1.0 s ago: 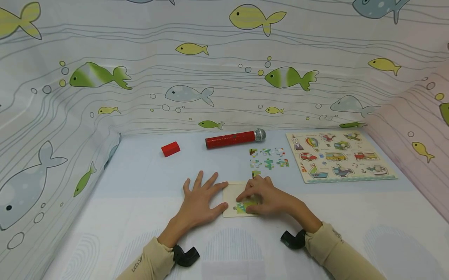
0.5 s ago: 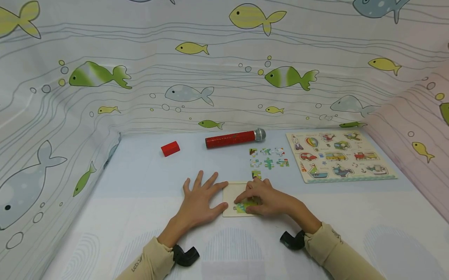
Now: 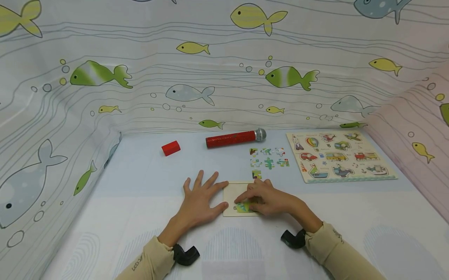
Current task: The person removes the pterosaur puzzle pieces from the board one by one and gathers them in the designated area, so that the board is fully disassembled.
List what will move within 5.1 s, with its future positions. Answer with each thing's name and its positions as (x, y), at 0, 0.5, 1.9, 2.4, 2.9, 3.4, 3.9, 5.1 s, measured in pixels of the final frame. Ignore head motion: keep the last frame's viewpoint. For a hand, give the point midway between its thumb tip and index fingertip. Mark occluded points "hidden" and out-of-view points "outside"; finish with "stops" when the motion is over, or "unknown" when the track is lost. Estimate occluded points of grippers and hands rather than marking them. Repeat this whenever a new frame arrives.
light green jigsaw piece with teal marking: (241, 208) (243, 207) (257, 190) (270, 181) (273, 179) (273, 179) (271, 176) hidden
right hand: (238, 207) (238, 207) (252, 187) (267, 177) (271, 176) (273, 181) (271, 178) (257, 189)

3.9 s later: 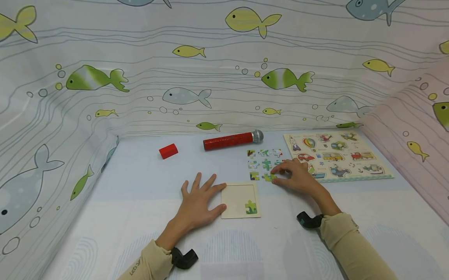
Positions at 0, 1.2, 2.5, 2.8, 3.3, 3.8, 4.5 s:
green jigsaw corner piece with dark foliage: (251, 208) (251, 208) (251, 207) (251, 207) (260, 194) (279, 179) (286, 175)
right hand: (269, 179) (254, 191) (248, 209) (248, 206) (256, 192) (275, 175) (282, 171)

